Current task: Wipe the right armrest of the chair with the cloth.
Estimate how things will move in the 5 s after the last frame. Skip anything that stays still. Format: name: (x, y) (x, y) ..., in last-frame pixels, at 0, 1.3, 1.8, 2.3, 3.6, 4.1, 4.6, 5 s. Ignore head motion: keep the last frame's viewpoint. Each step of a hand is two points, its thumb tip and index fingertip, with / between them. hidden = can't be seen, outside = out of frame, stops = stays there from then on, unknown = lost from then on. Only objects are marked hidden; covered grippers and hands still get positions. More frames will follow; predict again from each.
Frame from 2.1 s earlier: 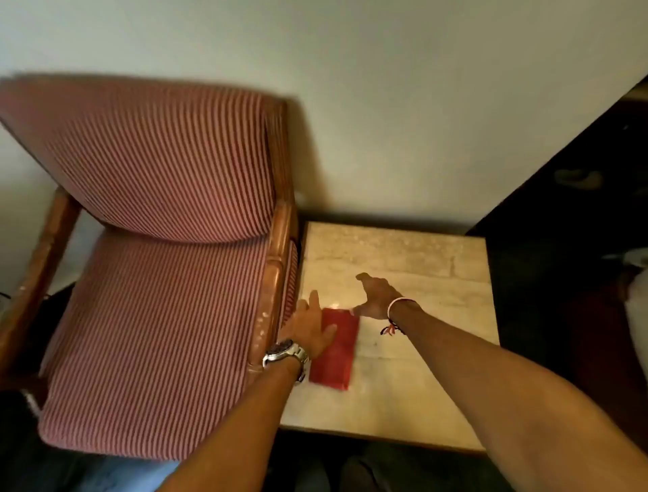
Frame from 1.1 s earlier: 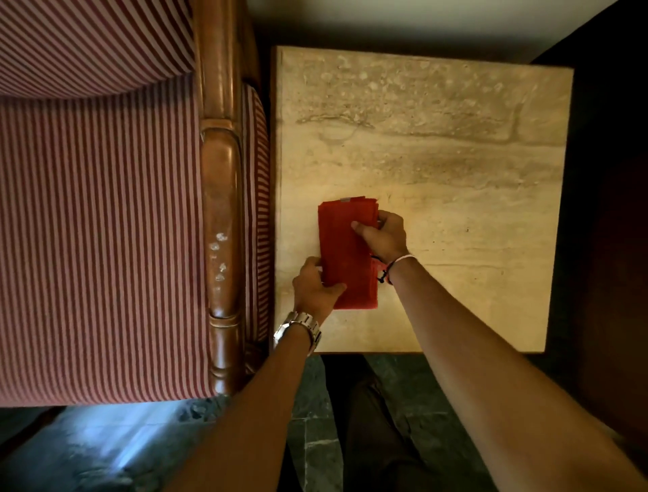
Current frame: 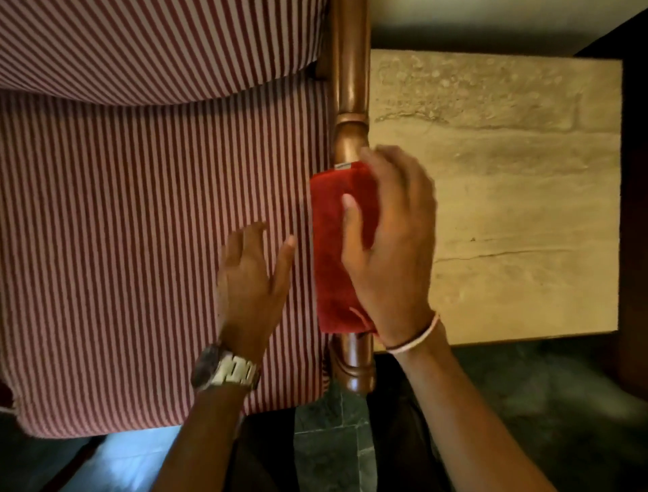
folded red cloth: (346, 249) (353, 262) (351, 267) (350, 253) (351, 91) (349, 106) (348, 109) (348, 217)
left hand: (294, 240)/(266, 222) (277, 241)/(255, 207) (277, 241)/(255, 207) (283, 225)/(259, 185) (283, 226)/(259, 187) (284, 225)/(260, 186) (282, 228)/(259, 189) (281, 230)/(257, 191)
right hand: (353, 195)/(374, 150) (328, 251)/(345, 201) (324, 261)/(342, 208) (323, 248)/(339, 193) (325, 89)/(344, 9) (325, 104)/(345, 24) (325, 109)/(345, 33) (318, 212)/(340, 144)

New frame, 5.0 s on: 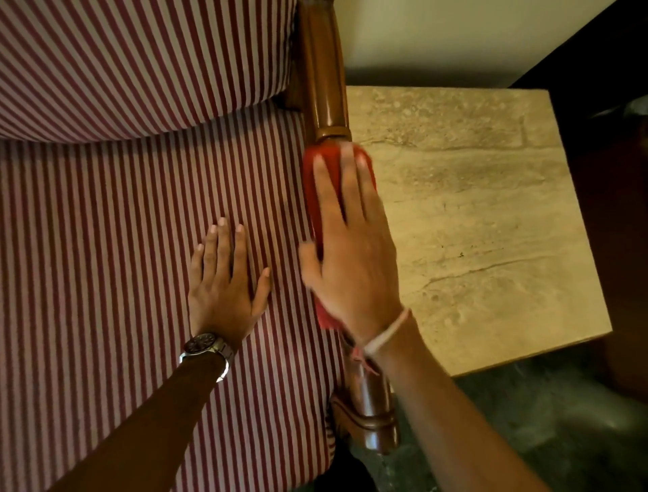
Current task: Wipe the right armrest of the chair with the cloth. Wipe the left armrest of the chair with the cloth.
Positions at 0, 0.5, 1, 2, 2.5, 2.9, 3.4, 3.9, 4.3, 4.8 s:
folded red cloth: (342, 235) (349, 279) (346, 263) (357, 281) (347, 279) (168, 255) outside outside outside outside
left hand: (263, 266)/(232, 226) (263, 267)/(232, 227) (263, 267)/(233, 227) (320, 319)/(332, 326) (334, 340)/(318, 325) (161, 336)/(144, 319) outside outside outside outside
right hand: (308, 234)/(326, 156) (313, 282)/(332, 203) (316, 266)/(341, 185) (338, 214)/(341, 162) (331, 208)/(351, 187) (143, 173)/(169, 143) outside outside outside outside

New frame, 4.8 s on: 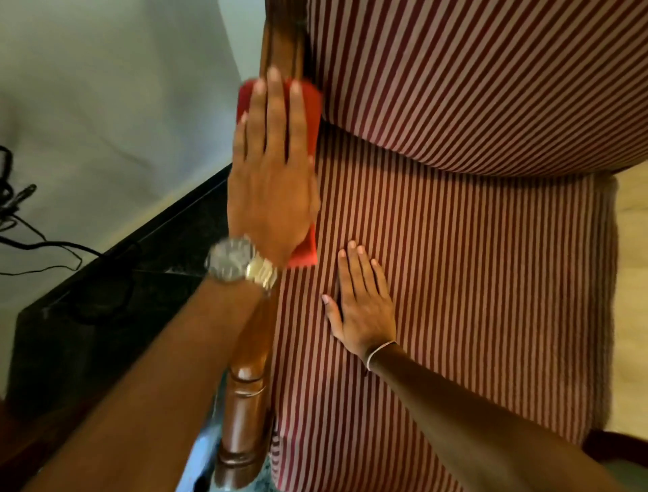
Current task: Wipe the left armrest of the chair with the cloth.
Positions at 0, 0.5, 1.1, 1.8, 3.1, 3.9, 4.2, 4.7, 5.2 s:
folded red cloth: (277, 172) (264, 281) (265, 271) (281, 127) (263, 239) (266, 260) (270, 199) (277, 147) (265, 258)
left hand: (307, 152)/(286, 85) (300, 260)/(281, 201) (304, 255)/(287, 192) (309, 112)/(288, 45) (296, 228)/(274, 171) (299, 248)/(292, 187) (299, 190)/(279, 130) (305, 142)/(294, 75) (277, 248)/(241, 196)
right hand: (327, 291)/(346, 252) (329, 291)/(347, 252) (328, 293)/(347, 254) (329, 292)/(347, 255) (327, 294)/(347, 253) (328, 291)/(347, 252) (328, 291)/(347, 252) (327, 291)/(346, 251) (335, 246)/(336, 244)

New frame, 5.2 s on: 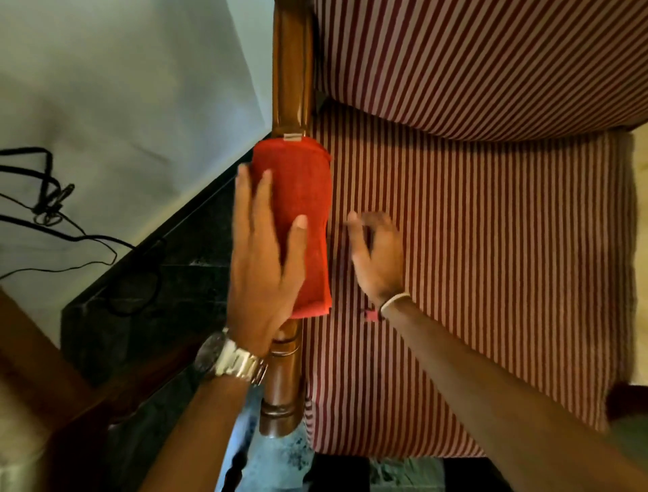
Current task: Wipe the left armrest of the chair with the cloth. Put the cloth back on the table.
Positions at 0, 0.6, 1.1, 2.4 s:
folded red cloth: (291, 227) (318, 220) (555, 238) outside
left hand: (302, 217)/(265, 172) (311, 260)/(280, 240) (552, 280)/(541, 268) outside
right hand: (353, 218)/(353, 218) (337, 167)/(335, 146) (576, 170)/(561, 146) outside

